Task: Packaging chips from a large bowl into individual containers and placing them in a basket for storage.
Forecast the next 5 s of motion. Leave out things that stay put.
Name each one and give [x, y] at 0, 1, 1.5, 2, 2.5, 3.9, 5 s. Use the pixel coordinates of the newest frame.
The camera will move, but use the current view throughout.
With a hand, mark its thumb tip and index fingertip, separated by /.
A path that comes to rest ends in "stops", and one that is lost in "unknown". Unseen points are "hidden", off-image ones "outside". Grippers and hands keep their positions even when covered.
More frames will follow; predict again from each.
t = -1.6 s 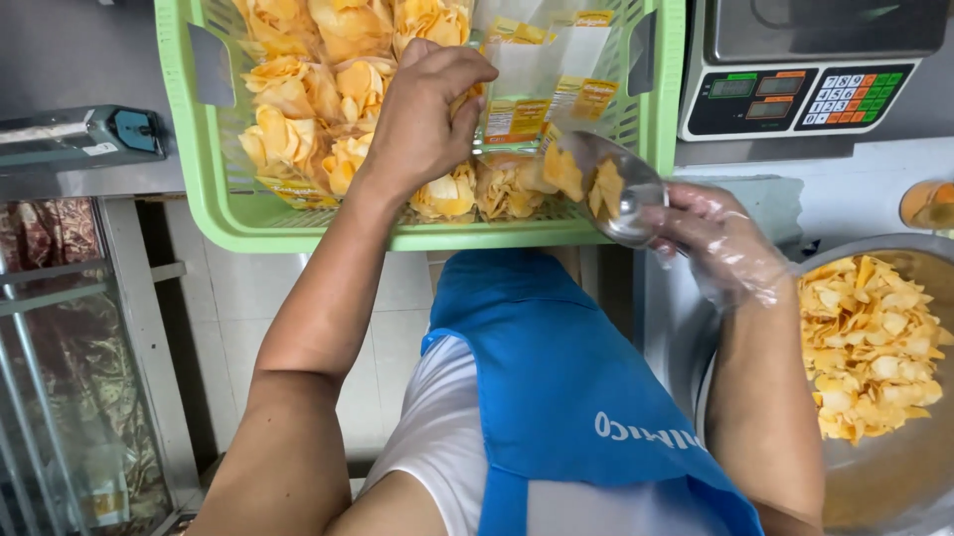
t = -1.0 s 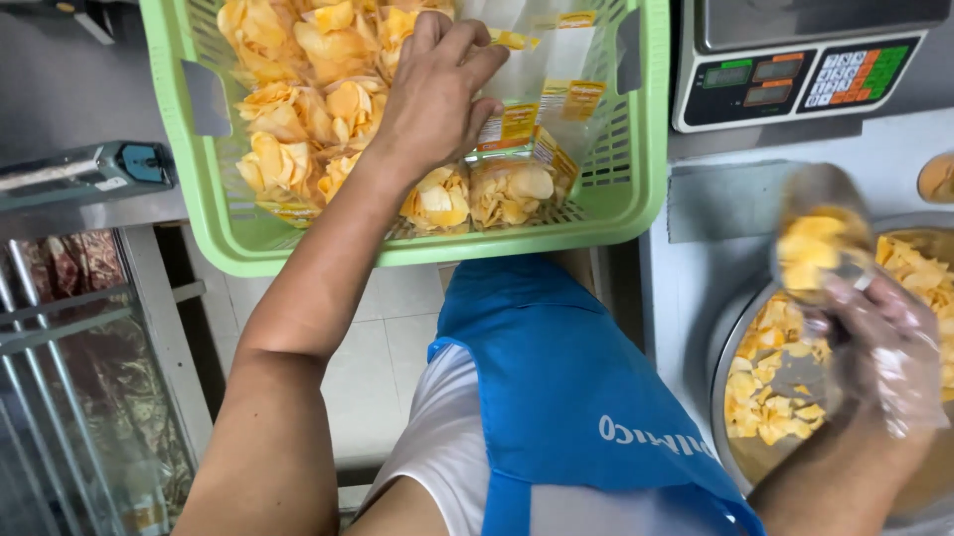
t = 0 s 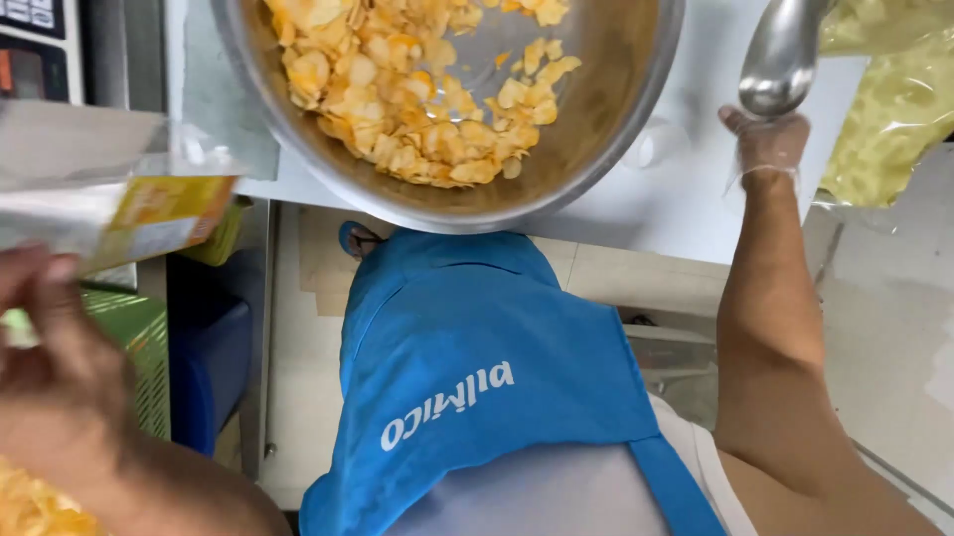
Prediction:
metal scoop: [780, 57] outside [421, 10] outside [460, 39] outside [430, 39]
clear plastic funnel cup: [653, 144] [454, 93] [406, 154] [307, 114] [72, 155] [265, 20] [203, 57]
clear pouch with yellow label: [119, 186] [390, 158] [387, 213] [316, 165] [125, 176] [258, 61] [186, 93]
left hand: [79, 251]/[86, 249] [377, 166]/[372, 166] [408, 220]/[369, 94] [353, 189]/[267, 81] [153, 185]/outside [325, 78]/outside [267, 101]/[44, 18]
right hand: [710, 105]/[740, 100] [487, 62]/[498, 14] [442, 106]/[455, 85] [502, 66]/[503, 54] [482, 54]/[501, 67] outside [449, 78]/[445, 68]

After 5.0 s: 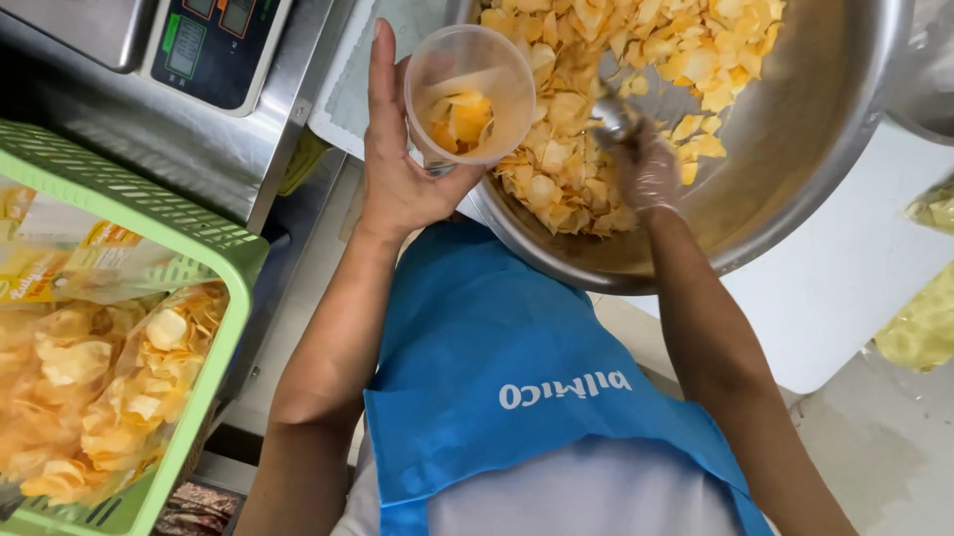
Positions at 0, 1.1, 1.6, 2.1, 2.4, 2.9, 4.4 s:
metal scoop: [614, 101] [756, 92] [687, 52] [809, 47] outside [662, 2] [554, 29]
clear plastic funnel cup: [468, 97] [578, 92] [598, 69] [626, 65] [627, 96] [572, 86] [518, 95]
clear pouch with yellow label: [452, 134] [545, 125] [557, 117] [585, 118] [584, 139] [525, 140] [447, 134]
left hand: [499, 150]/[376, 36] [565, 154]/[534, 22] [574, 140]/[540, 1] [616, 133]/outside [609, 164]/[565, 23] [546, 154]/[492, 28] [479, 165]/[371, 71]
right hand: [614, 143]/[615, 132] [818, 101]/[783, 76] [759, 11]/[828, 31] [937, 64]/[891, 51] [713, 97]/[756, 23] [604, 111]/[643, 42] [579, 113]/[559, 87]

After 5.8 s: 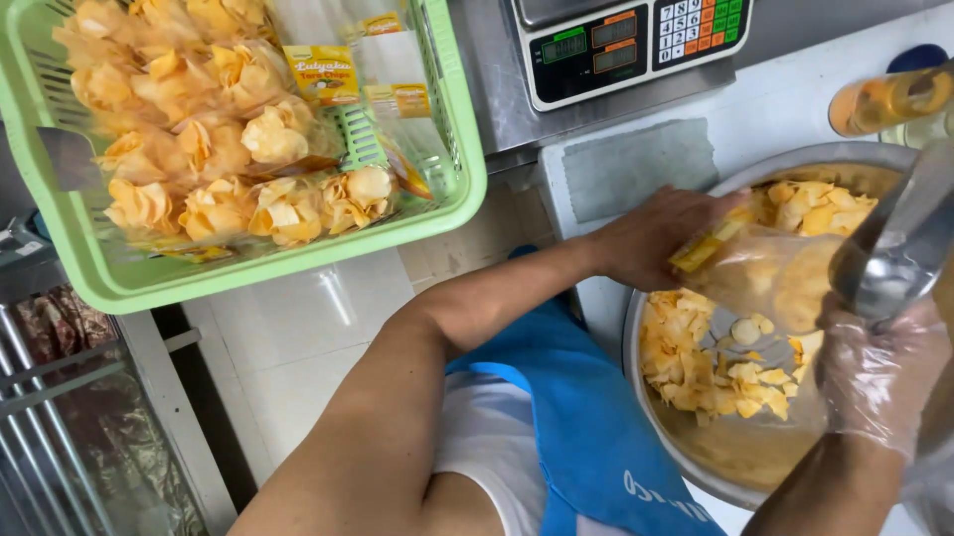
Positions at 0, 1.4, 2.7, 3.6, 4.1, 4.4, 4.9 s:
metal scoop: [902, 238] outside [712, 364] [937, 378] outside outside [877, 314]
clear plastic funnel cup: [790, 283] outside stops
clear pouch with yellow label: [745, 268] [695, 224] [661, 254] [800, 314] [831, 298] [817, 307] [924, 426]
left hand: [710, 304]/[748, 199] [678, 282]/[681, 173] [661, 313]/[635, 206] [742, 336]/[819, 253] [769, 321]/[844, 224] [733, 313]/[843, 241] [852, 468]/[943, 351]
right hand: [885, 314]/[869, 301] outside [719, 385]/[707, 388] outside outside outside [852, 384]/[830, 374]

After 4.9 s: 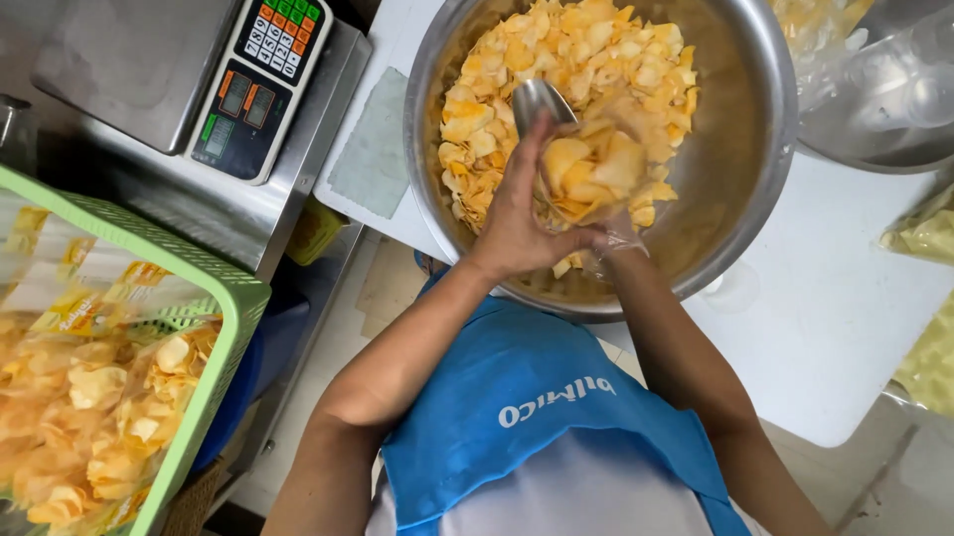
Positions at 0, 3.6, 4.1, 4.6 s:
metal scoop: [543, 107] [550, 164] outside outside
clear pouch with yellow label: [596, 167] hidden [353, 2] outside
right hand: [580, 169]/[575, 172] [591, 187]/[577, 175] outside outside

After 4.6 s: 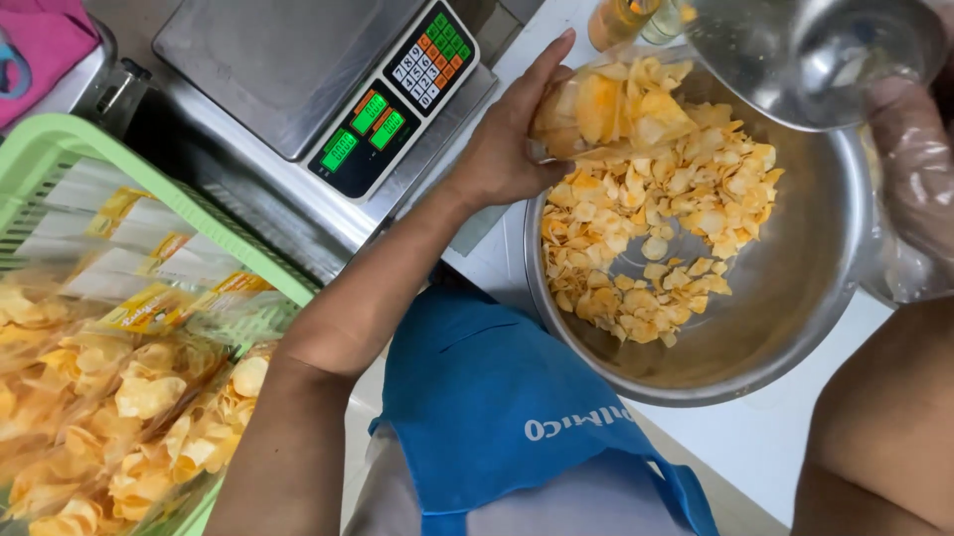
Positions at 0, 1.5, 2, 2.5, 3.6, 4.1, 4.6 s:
metal scoop: [812, 60] [769, 239] [768, 240] [760, 224] [704, 313] [682, 284] [640, 275]
clear pouch with yellow label: [611, 107] hidden hidden hidden [633, 198] [487, 200] [143, 369]
right hand: [873, 92]/[878, 47] [767, 281]/[769, 277] [765, 284]/[767, 279] [760, 263]/[764, 284] [734, 324]/[742, 317] [708, 310]/[716, 297] [663, 311]/[664, 294]

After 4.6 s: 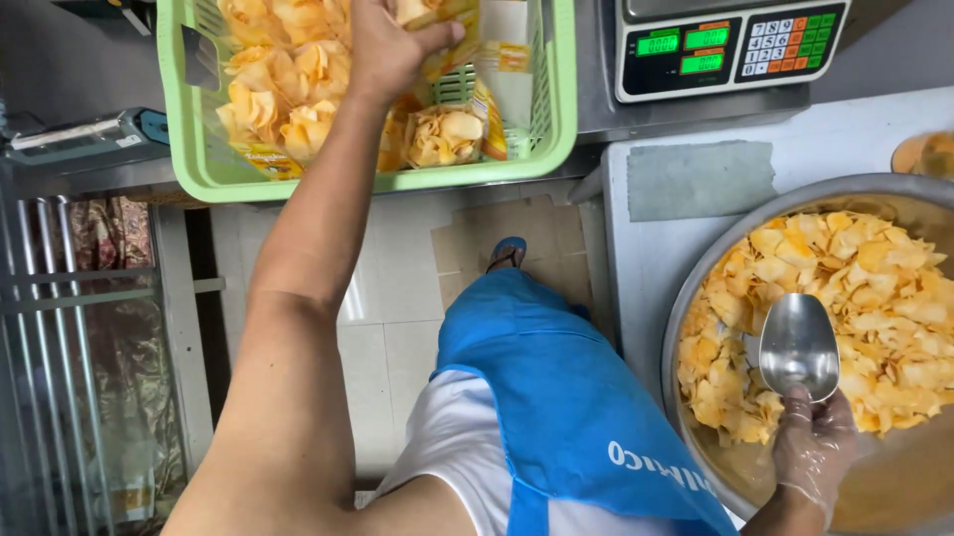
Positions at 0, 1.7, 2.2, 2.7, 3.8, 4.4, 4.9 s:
metal scoop: [799, 345] [770, 323] outside outside outside outside [931, 408]
clear plastic funnel cup: hidden hidden hidden outside [853, 431] outside [873, 441]
clear pouch with yellow label: [440, 33] [440, 90] stops
clear pouch with yellow label: hidden hidden [419, 20] [708, 196] [859, 439] [884, 438] [857, 435]
right hand: [796, 389]/[803, 380] [755, 365]/[765, 359] [858, 526]/outside outside [902, 445]/[922, 439] outside [870, 444]/[863, 431]

